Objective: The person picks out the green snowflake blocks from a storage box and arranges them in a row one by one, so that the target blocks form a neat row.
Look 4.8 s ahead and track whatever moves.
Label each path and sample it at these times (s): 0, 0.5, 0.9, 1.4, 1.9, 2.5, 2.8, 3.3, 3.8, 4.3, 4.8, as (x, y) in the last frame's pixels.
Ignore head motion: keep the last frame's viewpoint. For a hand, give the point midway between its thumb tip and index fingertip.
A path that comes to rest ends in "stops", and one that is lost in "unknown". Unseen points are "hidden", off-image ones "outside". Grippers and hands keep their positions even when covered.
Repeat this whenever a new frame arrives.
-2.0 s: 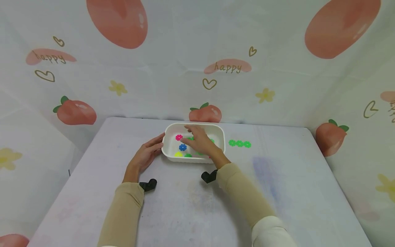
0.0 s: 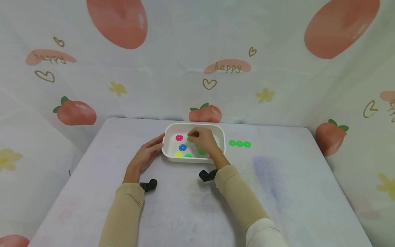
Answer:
green snowflake block: (189, 139) (193, 135) (199, 131) (207, 130) (216, 131) (226, 134) (233, 136) (244, 138) (253, 142) (255, 144) (255, 145)
right hand: (186, 138) (190, 132) (196, 128) (205, 127) (213, 128) (225, 131) (231, 132) (243, 135) (253, 138) stops

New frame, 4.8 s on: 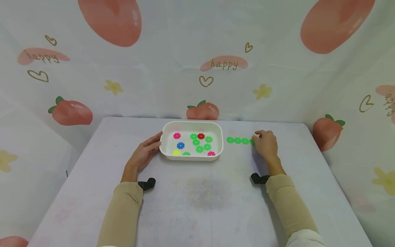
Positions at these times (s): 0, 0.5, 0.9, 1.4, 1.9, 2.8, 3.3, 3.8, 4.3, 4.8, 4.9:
right hand: (254, 135) (250, 126) (244, 122) (233, 122) (221, 123) (200, 129) (189, 132) (181, 138) (180, 147) (183, 150) (184, 151)

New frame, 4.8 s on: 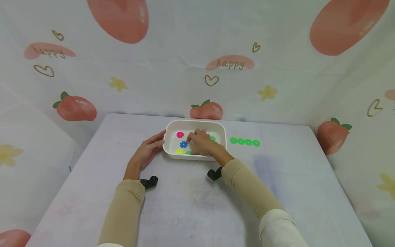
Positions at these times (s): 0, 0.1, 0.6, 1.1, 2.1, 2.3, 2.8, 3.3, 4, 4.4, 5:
green snowflake block: (189, 152) (189, 152) (191, 149) (191, 143) (204, 131) (206, 129) (212, 128) (221, 128) (238, 131) (248, 133) (260, 137)
right hand: (186, 149) (187, 150) (189, 151) (190, 143) (201, 129) (203, 128) (210, 126) (219, 126) (236, 128) (247, 130) (260, 135)

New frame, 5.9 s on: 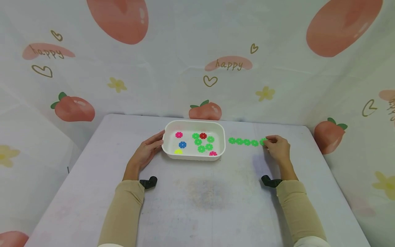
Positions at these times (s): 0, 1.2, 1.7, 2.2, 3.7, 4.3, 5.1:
right hand: (264, 140) (261, 126) (246, 125) (233, 126) (203, 131) (192, 133) (187, 136)

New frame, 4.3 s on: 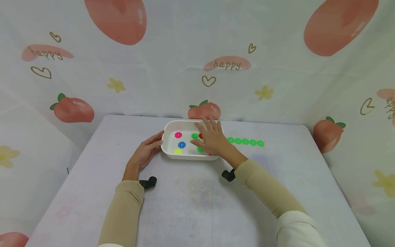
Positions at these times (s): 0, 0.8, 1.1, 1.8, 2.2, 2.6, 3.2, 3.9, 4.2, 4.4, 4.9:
green snowflake block: (197, 141) (197, 141) (197, 141) (190, 144) (189, 146) (188, 140) (198, 131) (211, 128) (217, 128) (222, 129) (236, 131)
right hand: (192, 133) (186, 136) (185, 139) (184, 143) (185, 147) (185, 141) (193, 131) (209, 126) (215, 126) (221, 126) (235, 129)

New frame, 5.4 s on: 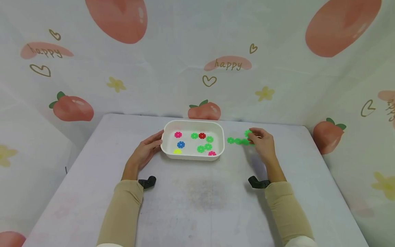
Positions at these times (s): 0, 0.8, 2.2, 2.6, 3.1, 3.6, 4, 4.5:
green snowflake block: (248, 134) (263, 141) (268, 144) hidden hidden hidden (269, 145) (269, 145)
right hand: (248, 132) (264, 138) (272, 138) (267, 129) (256, 123) (244, 123) (233, 124) unknown

